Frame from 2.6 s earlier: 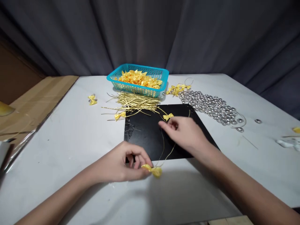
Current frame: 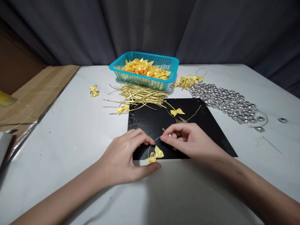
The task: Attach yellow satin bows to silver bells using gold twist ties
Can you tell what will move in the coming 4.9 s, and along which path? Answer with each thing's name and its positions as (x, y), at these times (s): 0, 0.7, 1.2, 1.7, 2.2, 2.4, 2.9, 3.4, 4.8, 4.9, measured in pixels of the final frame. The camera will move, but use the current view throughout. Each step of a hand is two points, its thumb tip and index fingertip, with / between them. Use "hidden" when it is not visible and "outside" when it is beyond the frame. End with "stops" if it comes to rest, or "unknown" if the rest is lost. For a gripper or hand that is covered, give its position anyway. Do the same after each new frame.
yellow satin bow with silver bell and gold cord: (155, 156) (153, 168) (152, 171) (156, 144) (157, 150) (156, 149) (157, 151) (157, 150) (152, 156) (153, 157)
gold twist tie: (167, 133) (167, 152) (164, 159) (175, 140) (175, 144) (174, 144) (177, 147) (181, 134) hidden hidden
left hand: (156, 162)/(153, 145) (149, 158)/(149, 157) (150, 170)/(150, 166) (159, 154)/(152, 165) (155, 148)/(152, 173) (154, 146)/(151, 171) (155, 150)/(149, 175) (154, 149)/(148, 170) (150, 156)/(154, 145) (150, 156)/(157, 147)
right hand: (160, 139)/(162, 141) (161, 162)/(158, 164) (158, 177)/(155, 172) (158, 154)/(162, 147) (157, 161)/(162, 151) (155, 160)/(159, 150) (158, 159)/(162, 152) (162, 153)/(167, 136) (204, 102)/(208, 109) (203, 101)/(208, 108)

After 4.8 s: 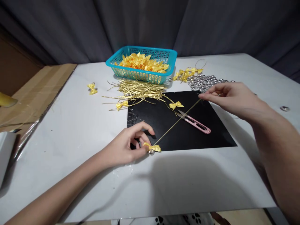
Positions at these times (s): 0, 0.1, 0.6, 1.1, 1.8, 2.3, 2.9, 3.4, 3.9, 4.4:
gold twist tie: hidden hidden hidden hidden (142, 188) (161, 195) (164, 168) (163, 156) (163, 151) (163, 154)
left hand: (149, 148)/(153, 138) (149, 148)/(156, 140) (148, 142)/(153, 140) (169, 175)/(181, 185) (133, 166)/(136, 172) (146, 178)/(138, 207) (154, 167)/(155, 182) (161, 152)/(162, 166) (161, 148)/(162, 161) (163, 152)/(166, 166)
right hand: (203, 93)/(207, 101) (201, 92)/(207, 99) (223, 83)/(211, 93) (188, 183)/(177, 179) outside (171, 181)/(171, 183) (166, 174)/(167, 168) (162, 162)/(166, 157) (164, 151)/(166, 151) (164, 156)/(165, 158)

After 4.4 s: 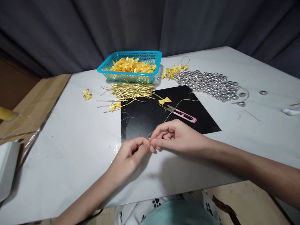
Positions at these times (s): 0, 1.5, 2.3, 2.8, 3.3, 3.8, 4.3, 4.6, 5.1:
gold twist tie: (151, 143) (151, 146) (151, 148) (153, 147) (156, 170) (153, 138) (151, 137) (150, 137) (147, 137)
left hand: (151, 141)/(154, 153) (147, 140)/(145, 156) (148, 141)/(142, 156) (140, 136)/(142, 134) (149, 139)/(148, 142) (152, 138)/(151, 139) (156, 138)/(153, 138) (155, 140)/(153, 138) (152, 141)/(138, 140)
right hand: (151, 144)/(152, 146) (148, 149)/(151, 146) (151, 150)/(151, 146) (158, 148)/(159, 150) (157, 166)/(160, 168) (156, 138)/(156, 139) (156, 137)/(156, 140) (156, 137)/(155, 140) (155, 133)/(150, 126)

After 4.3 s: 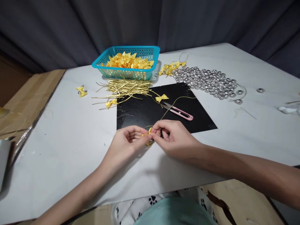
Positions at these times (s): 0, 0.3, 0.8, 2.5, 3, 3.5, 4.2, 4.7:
yellow satin bow with silver bell and gold cord: (150, 137) (149, 137) (148, 139) (125, 116) (113, 109) (137, 126) (138, 130) (139, 131)
gold twist tie: (147, 135) (146, 135) (142, 135) hidden hidden (129, 124) (131, 127) (133, 128)
left hand: (152, 135)/(148, 136) (151, 137)/(149, 136) (147, 139)/(133, 138) (125, 119)/(117, 120) (110, 114)/(109, 112) (136, 126)/(117, 128) (137, 131)/(119, 132) (138, 131)/(141, 124)
right hand: (152, 135)/(152, 138) (152, 135)/(151, 137) (150, 130)/(146, 124) (195, 188)/(181, 195) unknown

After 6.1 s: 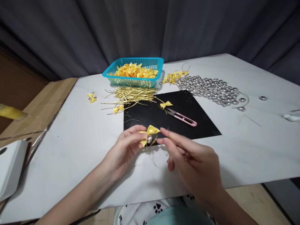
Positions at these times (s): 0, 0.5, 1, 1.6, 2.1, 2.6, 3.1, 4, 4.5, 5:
yellow satin bow with silver bell and gold cord: (150, 136) (152, 138) (153, 141) (155, 145) (155, 146) (157, 148) (156, 147) (165, 154) (165, 151) (165, 146)
gold twist tie: (153, 139) (155, 143) (157, 141) (159, 144) (159, 143) (160, 146) (161, 143) (168, 150) (169, 147) (167, 142)
left hand: (149, 134)/(146, 130) (152, 136)/(152, 134) (155, 140)/(152, 138) (158, 140)/(153, 139) (157, 142)/(150, 139) (157, 145)/(151, 143) (156, 142)/(150, 139) (163, 148)/(160, 148) (164, 146)/(163, 147) (165, 143)/(165, 144)
right hand: (167, 141)/(160, 131) (169, 148)/(162, 143) (168, 153)/(162, 151) (169, 157)/(165, 157) (167, 158)/(163, 160) (169, 157)/(164, 160) (170, 158)/(168, 163) (172, 160)/(167, 162) (169, 158)/(166, 160) (167, 154)/(166, 159)

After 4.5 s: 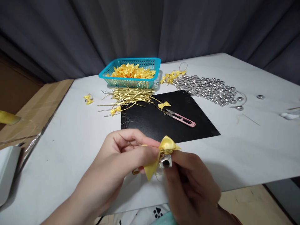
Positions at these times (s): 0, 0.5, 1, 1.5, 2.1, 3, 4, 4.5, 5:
yellow satin bow with silver bell and gold cord: (162, 156) (162, 150) (161, 147) (159, 147) (157, 160) (143, 122) (150, 127) (150, 127) (153, 129)
gold twist tie: (165, 152) (164, 146) (163, 144) (162, 142) (162, 155) (148, 125) (153, 125) stops
left hand: (161, 151)/(160, 152) (162, 148)/(161, 149) (160, 143)/(157, 144) (157, 142)/(154, 144) (157, 152)/(145, 152) (144, 123)/(142, 121) (149, 126)/(145, 126) (150, 126)/(146, 126) (153, 126)/(149, 126)
right hand: (167, 163)/(163, 166) (165, 159)/(164, 165) (163, 156)/(163, 159) (162, 158)/(161, 159) (164, 163)/(161, 162) (157, 131)/(154, 136) (162, 131)/(161, 138) (163, 134)/(157, 137) (164, 132)/(160, 137)

